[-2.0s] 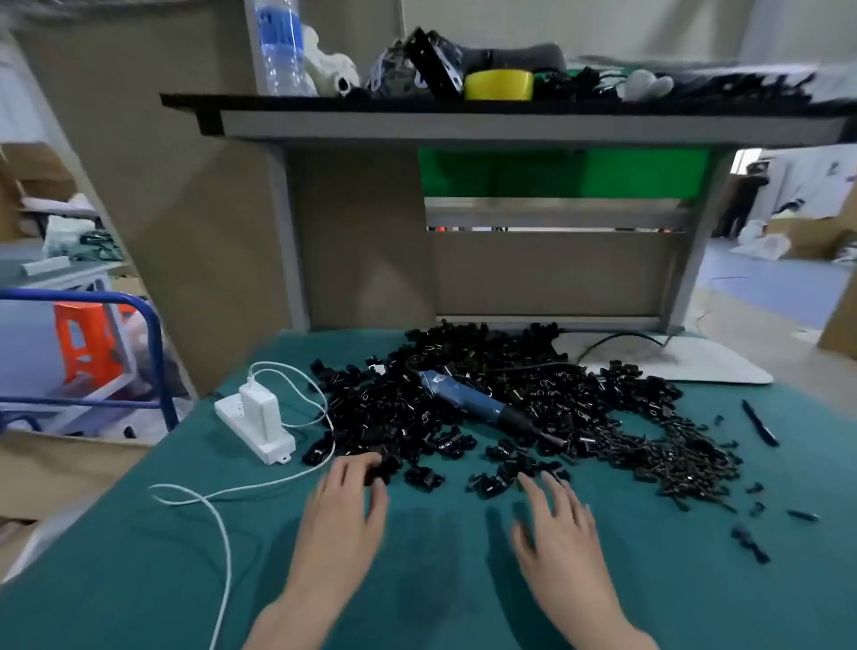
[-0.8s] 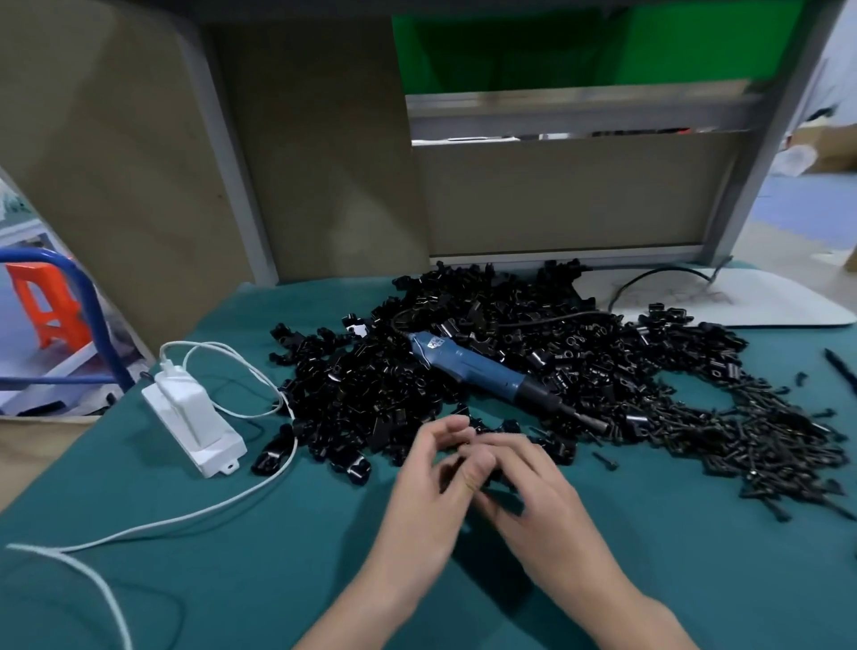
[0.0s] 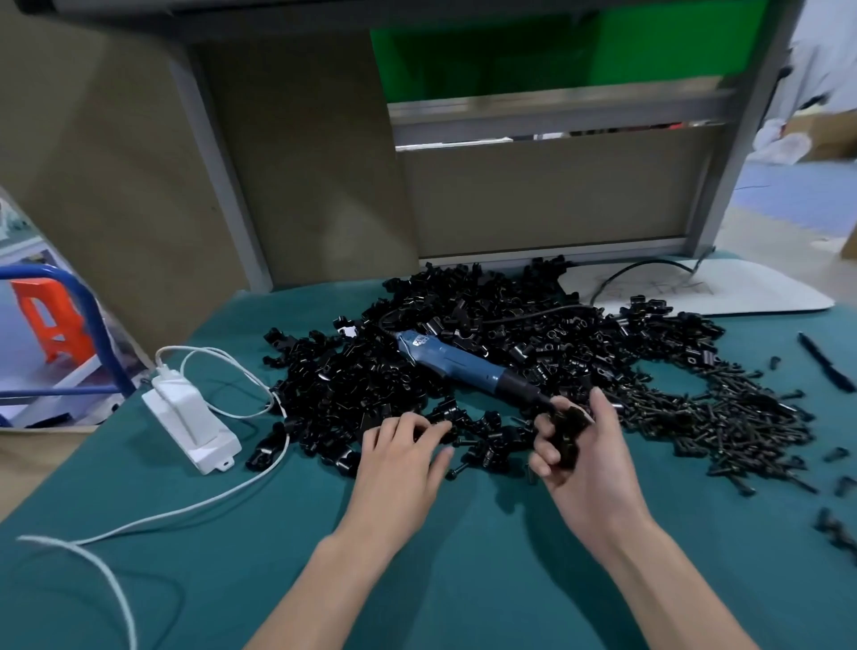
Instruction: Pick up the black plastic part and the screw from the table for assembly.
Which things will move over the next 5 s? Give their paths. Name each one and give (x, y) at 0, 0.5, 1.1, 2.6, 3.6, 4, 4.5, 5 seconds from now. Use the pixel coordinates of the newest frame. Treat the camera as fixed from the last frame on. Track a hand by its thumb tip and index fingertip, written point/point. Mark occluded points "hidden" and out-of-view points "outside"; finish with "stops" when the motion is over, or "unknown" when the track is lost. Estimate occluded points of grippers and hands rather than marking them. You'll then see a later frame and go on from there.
black plastic clamp part: (568, 432) (542, 431) (489, 420) (599, 421) (500, 458) (497, 463) stops
dark metal screw: (457, 470) (457, 470) hidden hidden (481, 447) (480, 447) hidden hidden
left hand: (448, 440)/(448, 412) (428, 406)/(446, 390) (442, 417)/(462, 405) (469, 459)/(460, 441) (475, 448)/(481, 443) (472, 440)/(476, 445) (476, 439)/(477, 453) (473, 443)/(475, 478)
right hand: (586, 390)/(548, 399) (543, 397)/(514, 394) (492, 424)/(479, 396) (600, 406)/(582, 403) (492, 466)/(484, 437) (491, 474)/(479, 445) (488, 474)/(477, 446) (488, 479)/(475, 455)

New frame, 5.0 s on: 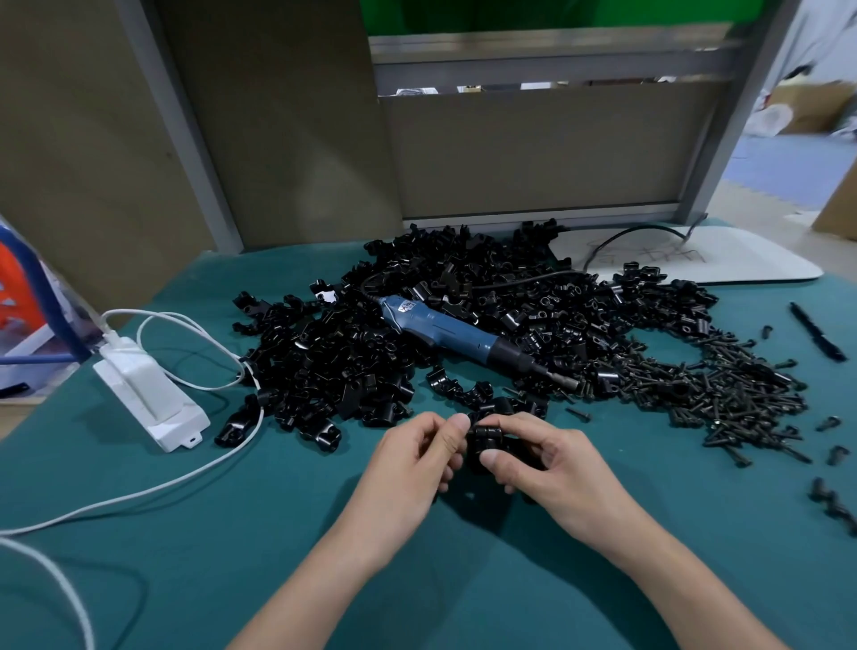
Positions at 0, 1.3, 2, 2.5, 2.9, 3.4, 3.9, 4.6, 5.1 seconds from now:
black plastic clamp part: (491, 444) (493, 448) (500, 450) (497, 454) (651, 377) (645, 387) (638, 388) (594, 392) (529, 412)
left hand: (467, 418)/(468, 454) (466, 436)/(464, 449) (469, 427)/(472, 461) (471, 443)/(465, 456) (494, 457)/(493, 436) (531, 404)/(522, 384) (508, 385)/(526, 375) (523, 393)/(531, 370) (500, 412)/(515, 396)
right hand: (482, 455)/(468, 429) (484, 462)/(470, 437) (482, 459)/(474, 432) (486, 470)/(473, 446) (666, 352)/(625, 350) (660, 363)/(620, 354) (656, 361)/(616, 354) (604, 370)/(566, 370) (541, 389)/(508, 386)

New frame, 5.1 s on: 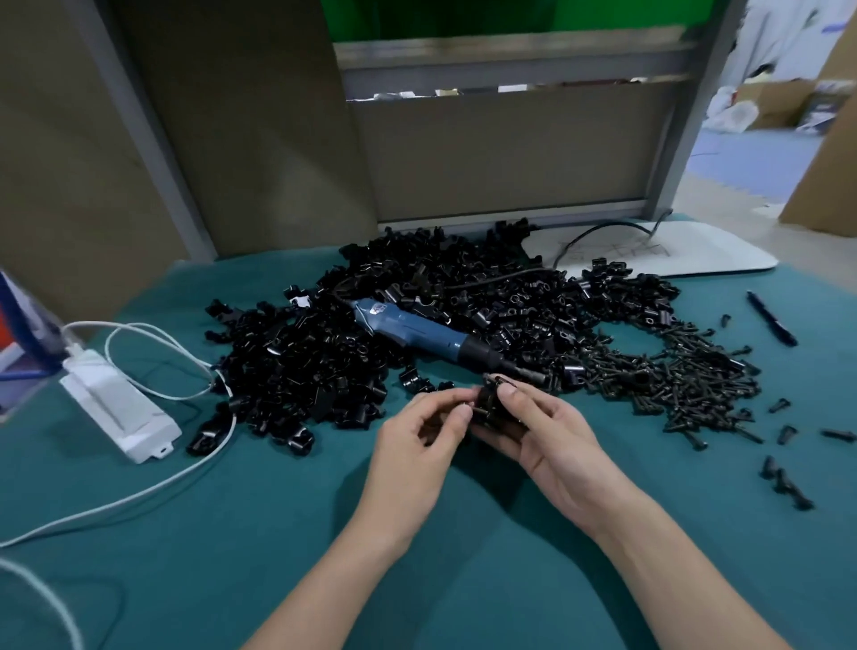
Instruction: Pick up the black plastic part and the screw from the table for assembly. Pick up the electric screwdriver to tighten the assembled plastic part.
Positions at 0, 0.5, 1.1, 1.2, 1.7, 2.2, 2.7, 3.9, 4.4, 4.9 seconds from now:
blue electric screwdriver: (431, 338) (431, 338) (431, 338) (431, 338) (431, 338) (431, 338) (431, 338) (421, 310) (362, 272) (370, 314)
black plastic clamp part: (494, 406) (485, 412) (483, 419) (482, 419) (482, 423) (480, 426) (480, 426) (570, 382) (520, 383) (517, 388)
left hand: (466, 407)/(480, 392) (467, 417)/(465, 416) (466, 428)/(466, 432) (468, 438)/(467, 432) (465, 438)/(467, 434) (465, 442)/(460, 443) (463, 429)/(455, 460) (437, 292)/(424, 300) (370, 227)/(371, 242) (384, 277)/(380, 291)
right hand: (504, 384)/(474, 382) (489, 397)/(471, 384) (486, 406)/(464, 395) (484, 405)/(463, 395) (482, 406)/(457, 401) (475, 405)/(456, 396) (479, 409)/(460, 395) (576, 367)/(560, 362) (509, 372)/(501, 363) (498, 378)/(491, 368)

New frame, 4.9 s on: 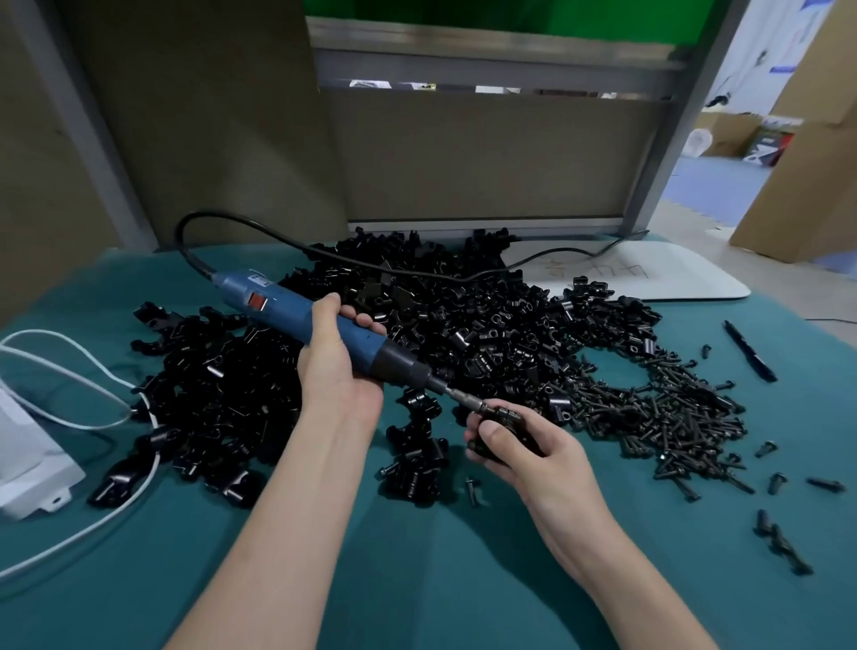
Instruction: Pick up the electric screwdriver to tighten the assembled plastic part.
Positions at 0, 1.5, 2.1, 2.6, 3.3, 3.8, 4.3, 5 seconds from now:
blue electric screwdriver: (335, 335) (347, 344) (351, 346) (349, 346) (363, 319) (354, 321) (353, 328) (363, 330)
black plastic clamp part: (503, 433) (513, 431) (519, 430) (510, 438) (532, 431) (525, 435) stops
left hand: (353, 292)/(348, 309) (365, 306)/(360, 320) (373, 309)/(364, 321) (365, 307)/(362, 321) (391, 285)/(383, 300) (381, 288)/(372, 305) (380, 299)/(373, 314) (388, 304)/(384, 319)
right hand: (483, 422)/(473, 406) (490, 428)/(482, 402) (492, 430)/(487, 400) (481, 439)/(484, 394) (532, 404)/(507, 399) (523, 410)/(504, 404) stops

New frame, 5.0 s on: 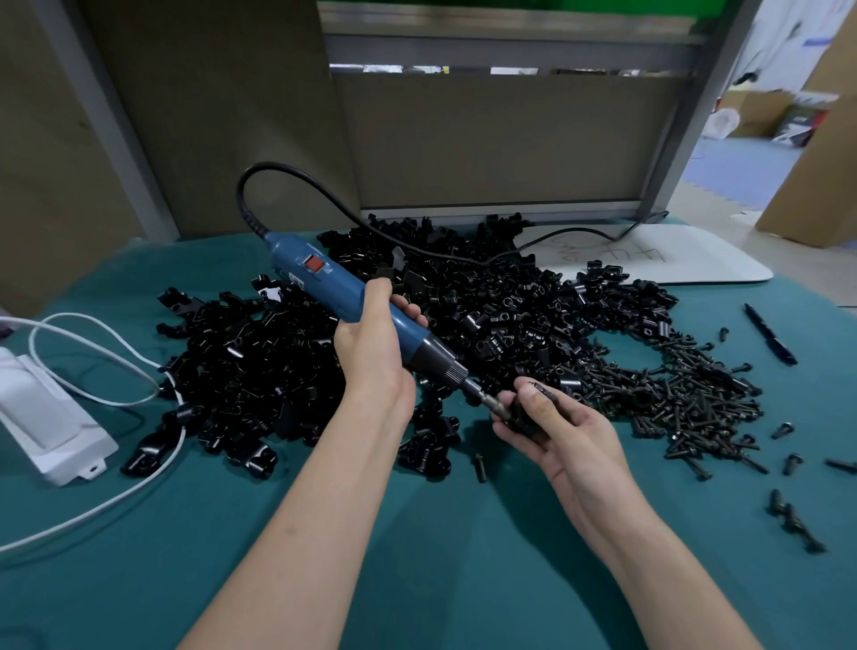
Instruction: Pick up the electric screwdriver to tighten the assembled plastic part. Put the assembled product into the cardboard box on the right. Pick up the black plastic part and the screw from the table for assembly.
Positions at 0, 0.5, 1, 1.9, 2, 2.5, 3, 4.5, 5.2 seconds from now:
blue electric screwdriver: (375, 311) (377, 314) (375, 318) (377, 341) stops
black plastic clamp part: (530, 414) (532, 413) (532, 413) (554, 442) (559, 459) hidden hidden hidden hidden
left hand: (399, 284)/(395, 299) (401, 287)/(396, 302) (397, 295)/(391, 308) (549, 469)/(536, 415) (556, 476)/(545, 428) outside (605, 507)/(602, 460) (415, 373)/(420, 379) (408, 370)/(432, 390)
right hand: (527, 390)/(511, 382) (527, 387)/(509, 381) (526, 386)/(508, 376) (555, 410)/(534, 406) (561, 431)/(541, 432) outside (801, 506)/(808, 453) (399, 291)/(417, 262) (505, 372)/(466, 361)

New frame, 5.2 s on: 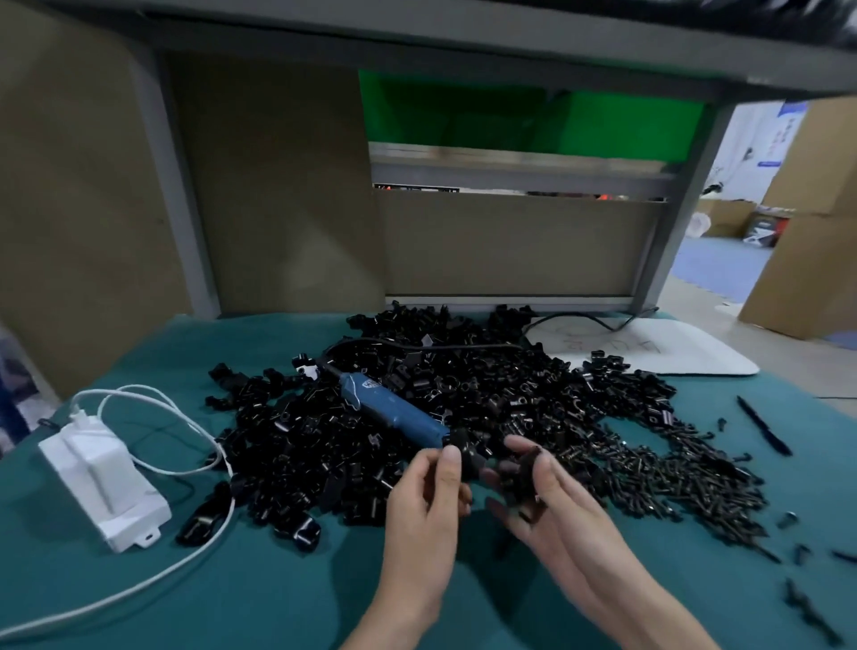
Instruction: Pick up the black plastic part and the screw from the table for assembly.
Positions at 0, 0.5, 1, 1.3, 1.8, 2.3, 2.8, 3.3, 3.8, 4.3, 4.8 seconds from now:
black plastic clamp part: (520, 480) (525, 477) (514, 486) (521, 486) (523, 484) (528, 488) (538, 483) (709, 472) (696, 468) (567, 476) (525, 499)
small black plastic clip: (455, 456) (458, 456) (470, 467) (479, 474) (485, 474) hidden hidden hidden hidden hidden hidden
left hand: (455, 450)/(473, 469) (456, 460)/(475, 461) (454, 464)/(478, 466) (459, 468)/(486, 468) (502, 488)/(478, 455) (512, 496)/(511, 463) (524, 495)/(508, 455) (575, 447)/(570, 433) (565, 449)/(572, 428) (534, 453)/(562, 445) (494, 484)/(503, 477)
right hand: (538, 455)/(501, 444) (533, 482)/(522, 460) (517, 493)/(505, 461) (527, 478)/(510, 451) (515, 478)/(511, 447) (519, 487)/(515, 446) (528, 475)/(525, 440) (728, 458)/(715, 443) (701, 454)/(703, 444) (580, 468)/(562, 444) (523, 493)/(513, 462)

